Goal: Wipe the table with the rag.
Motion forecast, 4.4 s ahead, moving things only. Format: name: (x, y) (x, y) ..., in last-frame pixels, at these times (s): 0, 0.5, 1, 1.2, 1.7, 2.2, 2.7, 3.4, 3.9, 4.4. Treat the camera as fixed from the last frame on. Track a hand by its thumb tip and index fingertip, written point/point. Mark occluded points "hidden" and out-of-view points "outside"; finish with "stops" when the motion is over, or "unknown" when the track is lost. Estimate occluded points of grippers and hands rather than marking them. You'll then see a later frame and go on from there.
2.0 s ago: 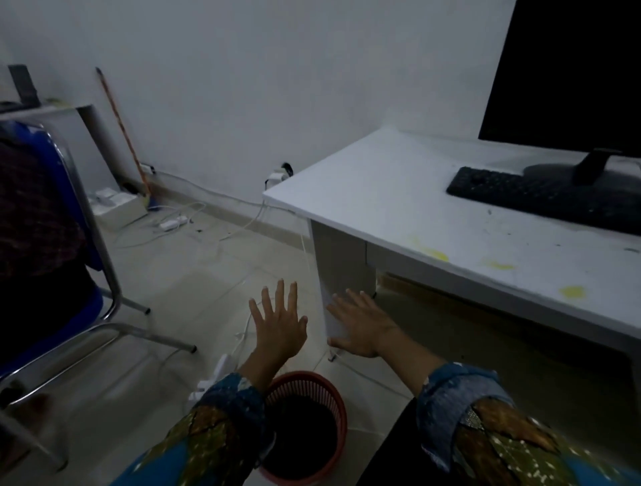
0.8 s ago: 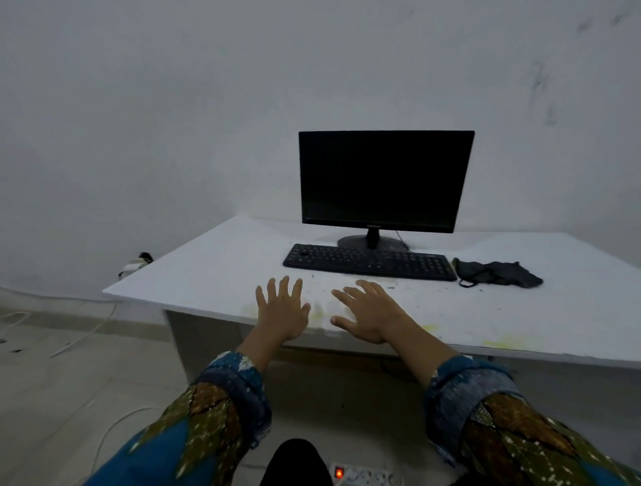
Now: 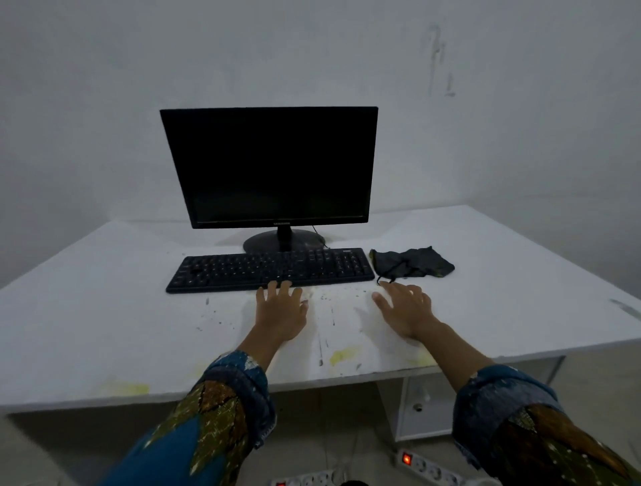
dark grey rag: (411, 264) (413, 260) (414, 275) (412, 297) (419, 300) (480, 316) (440, 324) (427, 312) (419, 325) (426, 333)
left hand: (305, 301)/(298, 288) (329, 296)/(331, 288) (322, 298)/(325, 285) (323, 311)/(313, 287) (323, 318)/(310, 290) stops
right hand: (376, 293)/(382, 281) (396, 266)/(397, 252) (406, 275)/(412, 278) (391, 289)/(404, 287) (380, 292)/(388, 275) (442, 291)/(447, 292) (431, 289)/(436, 289) (403, 289)/(428, 280) (393, 306)/(416, 292) (394, 315)/(413, 295)

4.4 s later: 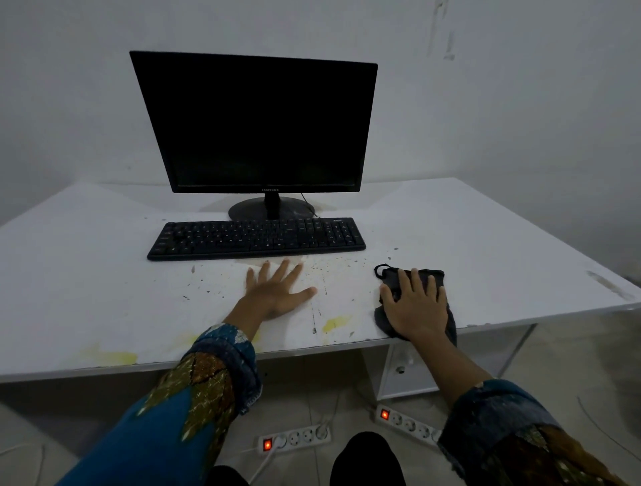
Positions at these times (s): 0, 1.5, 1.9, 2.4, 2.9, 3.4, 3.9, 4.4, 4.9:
dark grey rag: (416, 304) (385, 275) (389, 289) (370, 297) (337, 318) (355, 312) (377, 295) (329, 282) (342, 314)
left hand: (314, 289)/(301, 262) (315, 288)/(303, 262) (312, 289)/(300, 263) (273, 286)/(270, 266) (273, 287)/(270, 266) (273, 288)/(270, 266) (273, 287)/(271, 266) (266, 283)/(269, 265) (250, 285)/(250, 268)
right hand: (385, 286)/(404, 267) (345, 262)/(351, 247) (355, 274)/(358, 262) (332, 268)/(327, 271) (311, 282)/(299, 295) (312, 290)/(334, 268) (341, 277)/(390, 268) (301, 273)/(316, 254) (318, 308)/(322, 283)

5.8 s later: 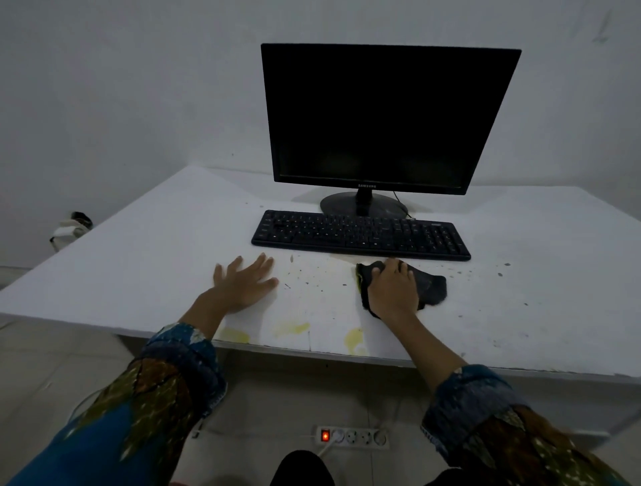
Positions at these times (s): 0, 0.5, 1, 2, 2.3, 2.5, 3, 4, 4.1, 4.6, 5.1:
dark grey rag: (401, 288) (366, 306) (361, 312) (435, 327) (372, 324) (351, 303) (340, 273) (290, 307) (295, 307) (362, 311) (294, 291)
left hand: (274, 278)/(269, 255) (274, 279)/(269, 256) (275, 278)/(270, 256) (274, 278)/(270, 256) (276, 278)/(270, 256) (277, 278)/(272, 257) (275, 278)/(270, 256) (213, 275)/(214, 256) stops
right hand: (379, 268)/(391, 259) (352, 275)/(351, 276) (329, 295)/(346, 275) (407, 307)/(413, 296) (343, 307)/(349, 291) (325, 287)/(329, 275) (319, 263)/(324, 256) (258, 299)/(268, 292) (265, 299)/(274, 292) (336, 300)/(344, 294) (266, 282)/(277, 275)

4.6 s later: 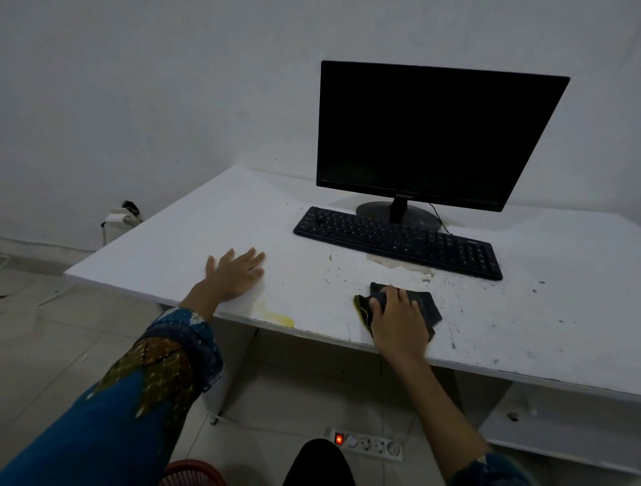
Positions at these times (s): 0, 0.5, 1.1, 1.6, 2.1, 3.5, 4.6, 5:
dark grey rag: (399, 311) (334, 287) (331, 292) (329, 292) (279, 268) (289, 303) (369, 312) (323, 315)
left hand: (258, 268)/(260, 250) (261, 266)/(262, 250) (261, 267)/(262, 251) (193, 255)/(204, 248) stops
right hand: (375, 297)/(381, 293) (310, 275)/(318, 271) (307, 285)/(313, 281) (304, 278)/(309, 275) (256, 254)/(264, 254) (257, 288)/(273, 282) (344, 289)/(359, 281) (294, 296)/(307, 296)

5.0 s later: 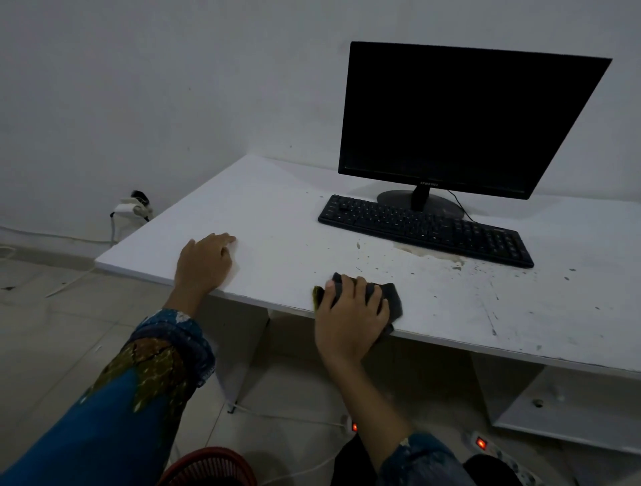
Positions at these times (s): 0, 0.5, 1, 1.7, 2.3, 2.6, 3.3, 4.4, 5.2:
dark grey rag: (359, 303) (320, 299) (399, 292) (272, 253) (281, 277) (331, 291) (465, 312) (561, 317) (607, 272)
left hand: (221, 246)/(231, 235) (220, 247)/(231, 235) (220, 247)/(229, 236) (214, 246)/(222, 238) (211, 250)/(218, 242) (211, 250)/(215, 245) (289, 258)/(287, 246) (515, 302)/(477, 297) (545, 254)/(525, 247)
right hand: (330, 283)/(340, 284) (294, 279)/(302, 265) (380, 270)/(390, 269) (250, 240)/(255, 236) (253, 276)/(260, 280) (303, 291)/(312, 297) (422, 290)/(426, 283) (531, 294)/(543, 298) (618, 269)/(624, 275)

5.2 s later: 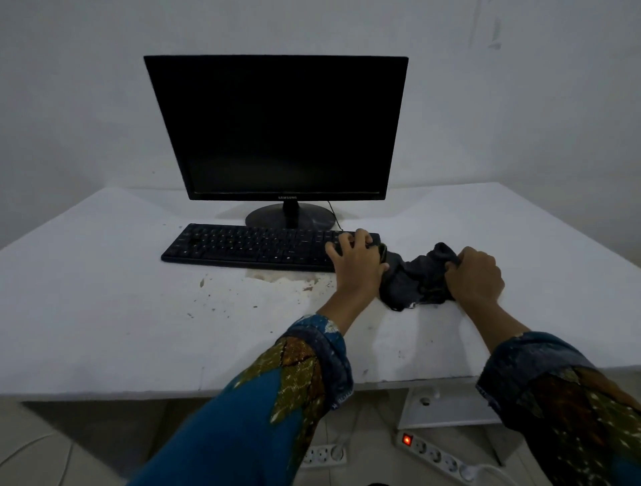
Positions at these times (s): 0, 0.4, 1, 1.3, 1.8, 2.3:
dark grey rag: (418, 278) (423, 238) stops
left hand: (387, 260)/(372, 254) (389, 228)/(378, 230) (410, 246)/(402, 232) (386, 224)/(377, 220) (274, 229)/(264, 209) (245, 252)/(226, 235)
right hand: (456, 261)/(464, 266) (462, 237)/(461, 240) (443, 242)/(443, 234) (447, 245)/(450, 253) (353, 236)/(374, 230) (366, 257)/(383, 248)

